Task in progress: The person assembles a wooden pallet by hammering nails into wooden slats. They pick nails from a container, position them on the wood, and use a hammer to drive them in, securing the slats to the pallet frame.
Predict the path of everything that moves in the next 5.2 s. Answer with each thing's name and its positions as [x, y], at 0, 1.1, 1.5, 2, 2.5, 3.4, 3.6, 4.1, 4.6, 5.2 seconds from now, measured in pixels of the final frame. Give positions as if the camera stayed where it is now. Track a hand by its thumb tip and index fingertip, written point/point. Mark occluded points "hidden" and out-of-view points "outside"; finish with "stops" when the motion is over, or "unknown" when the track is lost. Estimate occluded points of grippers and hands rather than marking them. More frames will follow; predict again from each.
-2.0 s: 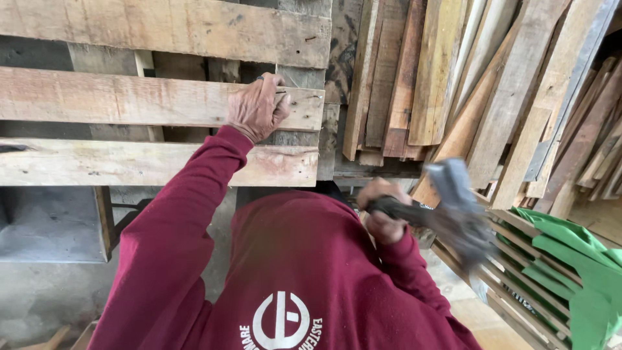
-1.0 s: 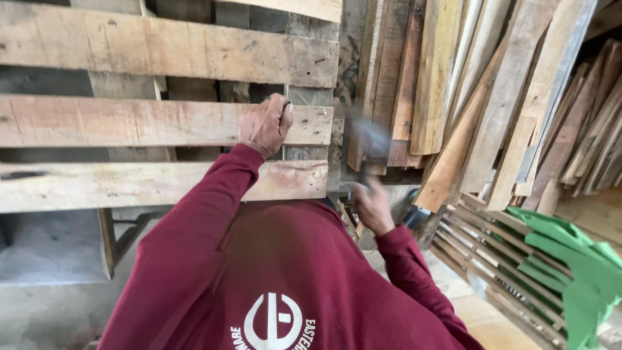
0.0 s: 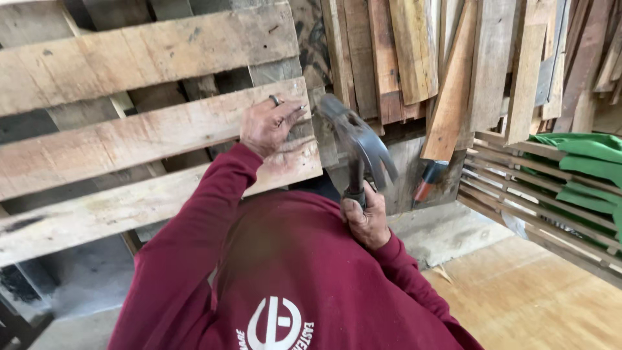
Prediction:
claw hammer with black handle: [357, 160] [337, 145] [391, 154] [317, 82] [323, 82] [362, 67] [509, 120] [516, 152] [464, 102] [309, 19]
bunch of dark nails: [298, 110] [249, 76] [247, 67] [257, 36] [253, 27] [266, 31] [253, 10] outside outside outside
left hand: [304, 108]/[303, 99] [253, 67]/[248, 53] [237, 51]/[251, 46] [258, 14]/[262, 11] outside/[263, 2] [283, 26]/[285, 17] outside outside outside outside
right hand: [347, 196]/[347, 192] [360, 189]/[353, 186] [351, 181]/[348, 173] [323, 112]/[328, 120] [327, 120]/[327, 127] [363, 116]/[354, 118] [378, 127]/[367, 115] [389, 115]/[374, 100] [355, 105]/[347, 101] [316, 52]/[319, 70]

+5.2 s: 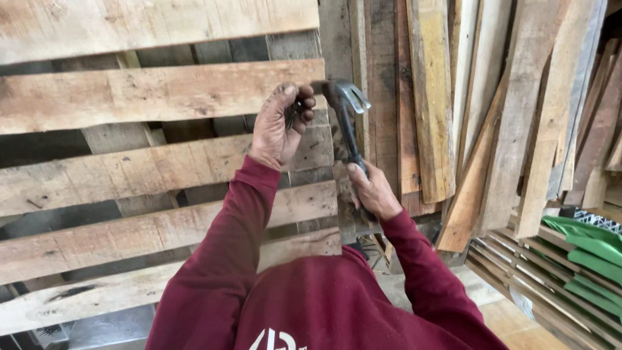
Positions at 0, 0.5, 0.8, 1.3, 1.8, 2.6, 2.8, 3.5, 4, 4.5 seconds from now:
claw hammer with black handle: [347, 131] [356, 134] [357, 133] [354, 132] [353, 136] [363, 130] [535, 205] [363, 110] [363, 116] [345, 49]
bunch of dark nails: [293, 113] [288, 109] [290, 107] [287, 102] [297, 99] [308, 87] [298, 71] [259, 12] [255, 20] [267, 25]
left hand: [289, 89]/[295, 91] [280, 78]/[292, 82] [280, 79]/[295, 79] [281, 75]/[295, 86] [306, 80]/[306, 82] [324, 87]/[325, 80] [294, 51]/[298, 37] [266, 18]/[272, 9] [266, 9]/outside outside
right hand: [351, 163]/[350, 172] [358, 167]/[355, 175] [356, 166]/[353, 173] [357, 170]/[355, 176] [355, 173]/[355, 178] [367, 175]/[366, 179] [412, 213]/[394, 190] [379, 158]/[376, 157] [369, 154]/[361, 162] [353, 85]/[349, 102]

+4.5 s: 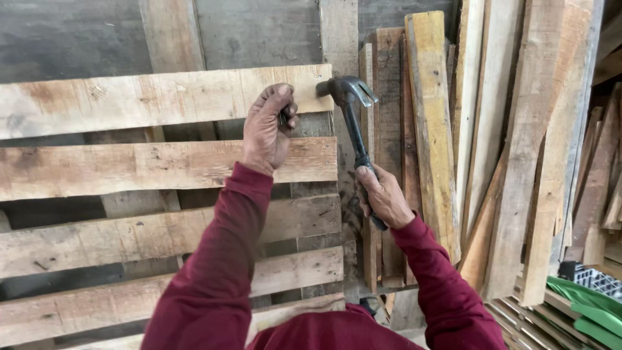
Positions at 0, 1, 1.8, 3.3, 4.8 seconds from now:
claw hammer with black handle: [354, 131] [488, 108] [363, 120] [360, 118] [553, 137]
bunch of dark nails: [284, 116] [288, 76] [257, 58] [289, 68] [230, 87]
left hand: [281, 83]/[284, 86] [299, 72]/[304, 53] [272, 63]/[270, 50] [302, 70]/[298, 65] [231, 78]/[234, 79]
right hand: [361, 165]/[356, 176] [440, 190]/[419, 170] [377, 163]/[373, 168] [364, 171]/[366, 178] [411, 135]/[394, 109]

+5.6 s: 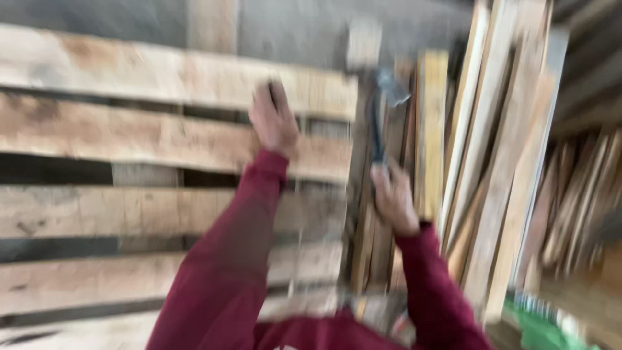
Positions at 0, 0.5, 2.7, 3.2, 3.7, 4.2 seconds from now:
claw hammer with black handle: [378, 131] [420, 268] outside outside outside [368, 325]
bunch of dark nails: [273, 95] hidden [307, 275] [302, 284] [291, 266] [307, 299]
right hand: [378, 176]/[374, 177] [402, 306]/[400, 294] outside outside outside outside

